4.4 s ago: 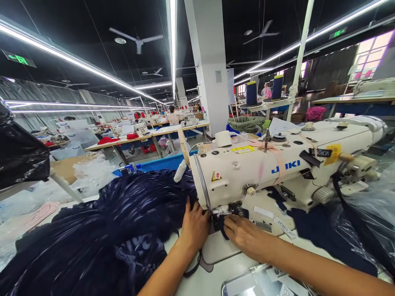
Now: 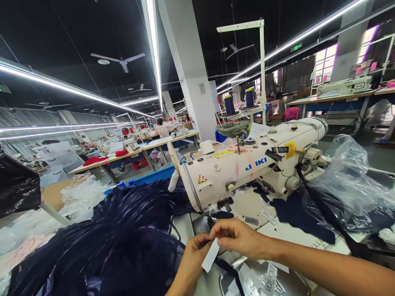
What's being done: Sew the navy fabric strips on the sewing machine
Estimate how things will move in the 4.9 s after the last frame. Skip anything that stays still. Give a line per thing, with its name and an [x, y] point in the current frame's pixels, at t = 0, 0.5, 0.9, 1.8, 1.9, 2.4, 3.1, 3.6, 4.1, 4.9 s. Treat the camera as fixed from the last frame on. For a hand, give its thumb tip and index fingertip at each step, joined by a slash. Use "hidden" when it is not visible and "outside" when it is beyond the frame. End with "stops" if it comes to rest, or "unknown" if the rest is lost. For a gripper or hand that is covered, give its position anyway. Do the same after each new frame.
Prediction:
navy fabric strap: [210, 230] [209, 240] [209, 244] [209, 242] [208, 243] [208, 240] [208, 244] [212, 239] [215, 235] [214, 237]
white garment label: [210, 255] [218, 266] [233, 258] hidden hidden hidden hidden hidden hidden hidden
white printed garment label: hidden hidden hidden hidden [233, 263] [211, 248] [210, 244] hidden hidden hidden
left hand: [219, 239]/[217, 248] [213, 237]/[209, 247] [215, 236]/[210, 245] [213, 239]/[208, 246] [213, 239]/[208, 246] [213, 240]/[210, 247] [211, 245]/[209, 251] unknown
right hand: [219, 245]/[212, 244] [230, 253]/[222, 257] [237, 242]/[232, 245] [232, 251]/[230, 255] [232, 248]/[232, 251] [213, 235]/[215, 234] [214, 240]/[214, 238] [239, 191]/[233, 193] unknown

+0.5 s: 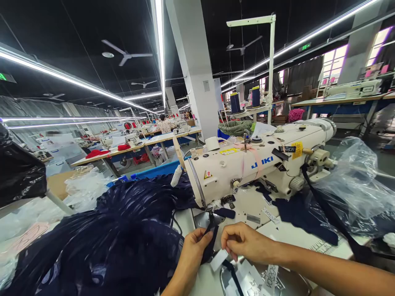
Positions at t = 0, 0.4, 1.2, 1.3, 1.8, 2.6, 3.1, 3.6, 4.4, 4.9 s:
white garment label: [219, 259] [234, 252] hidden hidden hidden hidden hidden hidden hidden hidden
white printed garment label: hidden hidden hidden [233, 257] [212, 241] [212, 238] hidden hidden hidden [211, 230]
small navy fabric tab: hidden hidden hidden hidden hidden hidden hidden hidden [226, 213] [214, 218]
left hand: [215, 231]/[210, 240] [217, 230]/[211, 239] [216, 233]/[210, 239] [215, 233]/[209, 239] [216, 234]/[212, 241] [213, 239]/[211, 244] unknown
right hand: [232, 247]/[224, 250] [239, 237]/[234, 240] [233, 245]/[231, 249] [233, 243]/[233, 246] [215, 229]/[217, 228] [216, 234]/[216, 231] [241, 188]/[235, 189] unknown

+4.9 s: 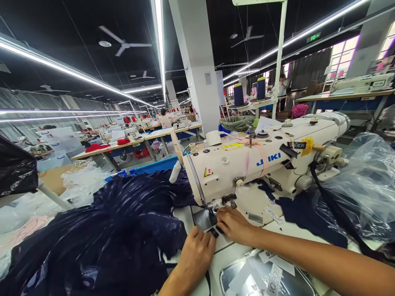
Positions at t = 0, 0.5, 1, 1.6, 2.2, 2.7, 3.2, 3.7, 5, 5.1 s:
navy fabric strap: [212, 231] [214, 229] [216, 230] [215, 228] [216, 225] [216, 223] [215, 220] [215, 218] [202, 216] [202, 216]
white printed garment label: [210, 230] [210, 228] [211, 229] [212, 227] hidden hidden hidden hidden [204, 215] [203, 215]
left hand: [209, 237]/[211, 243] [211, 236]/[216, 233] [213, 234]/[217, 235] [214, 236]/[215, 242] [214, 235]/[218, 242] [213, 233]/[221, 237] [214, 229]/[221, 232] [213, 226]/[219, 231] [203, 237]/[215, 228] [209, 242]/[216, 236]
right hand: [219, 223]/[219, 228] [218, 223]/[219, 229] [217, 223]/[218, 229] [225, 237]/[218, 239] [227, 223]/[217, 224] [228, 221]/[215, 221] [227, 217]/[213, 219] [226, 215]/[214, 216] [222, 223]/[215, 226] [222, 224]/[218, 227]

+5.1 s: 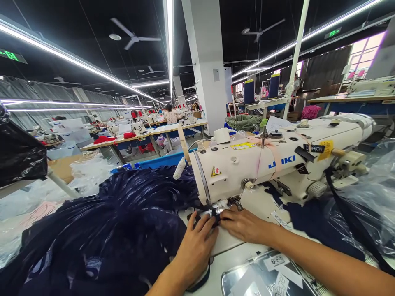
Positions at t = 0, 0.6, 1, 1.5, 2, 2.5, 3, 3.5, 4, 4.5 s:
navy fabric strap: [205, 215] [199, 222] [202, 215] [200, 212] [200, 210] [199, 211] [203, 209] stops
left hand: [212, 242]/[219, 237] [195, 241]/[206, 229] [206, 237]/[213, 229] [207, 238]/[218, 226] [203, 230]/[215, 219] [205, 225]/[204, 218] [204, 220]/[208, 214] [205, 221]/[208, 216] [206, 215]/[207, 213] [203, 215]/[206, 213]
right hand: [226, 225]/[221, 228] [227, 226]/[219, 229] [228, 226]/[222, 229] [227, 227]/[221, 227] [226, 231]/[218, 220] [225, 228]/[221, 214] [238, 222]/[229, 224] [235, 227]/[229, 231] [232, 226]/[226, 230] [235, 215]/[232, 220]

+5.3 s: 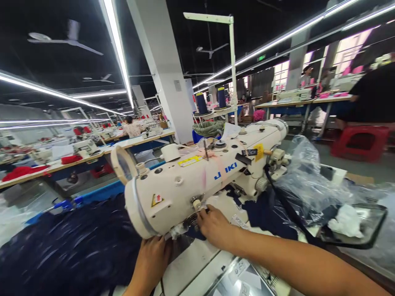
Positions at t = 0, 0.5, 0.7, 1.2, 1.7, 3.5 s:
bundle of navy garment pieces: [71, 251] [71, 251] [71, 251] [71, 251] [71, 251] outside
navy fabric strap: [167, 236] [170, 234] [171, 234] [157, 239] [149, 245] hidden
left hand: [165, 242]/[170, 241] [167, 238]/[170, 240] [169, 238]/[170, 243] [161, 257]/[169, 245] [158, 265]/[164, 251] outside
right hand: [205, 226]/[201, 223] [195, 244]/[196, 244] [204, 222]/[205, 225] [240, 218]/[234, 217] [235, 217]/[233, 217] unknown

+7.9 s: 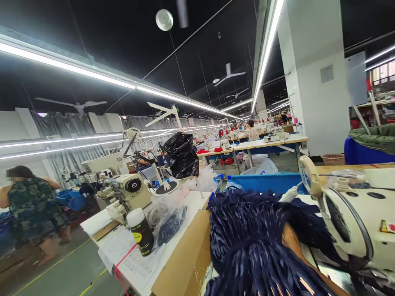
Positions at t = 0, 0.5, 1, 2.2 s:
bundle of navy garment pieces: [253, 243] [250, 231] [239, 214] [238, 230]

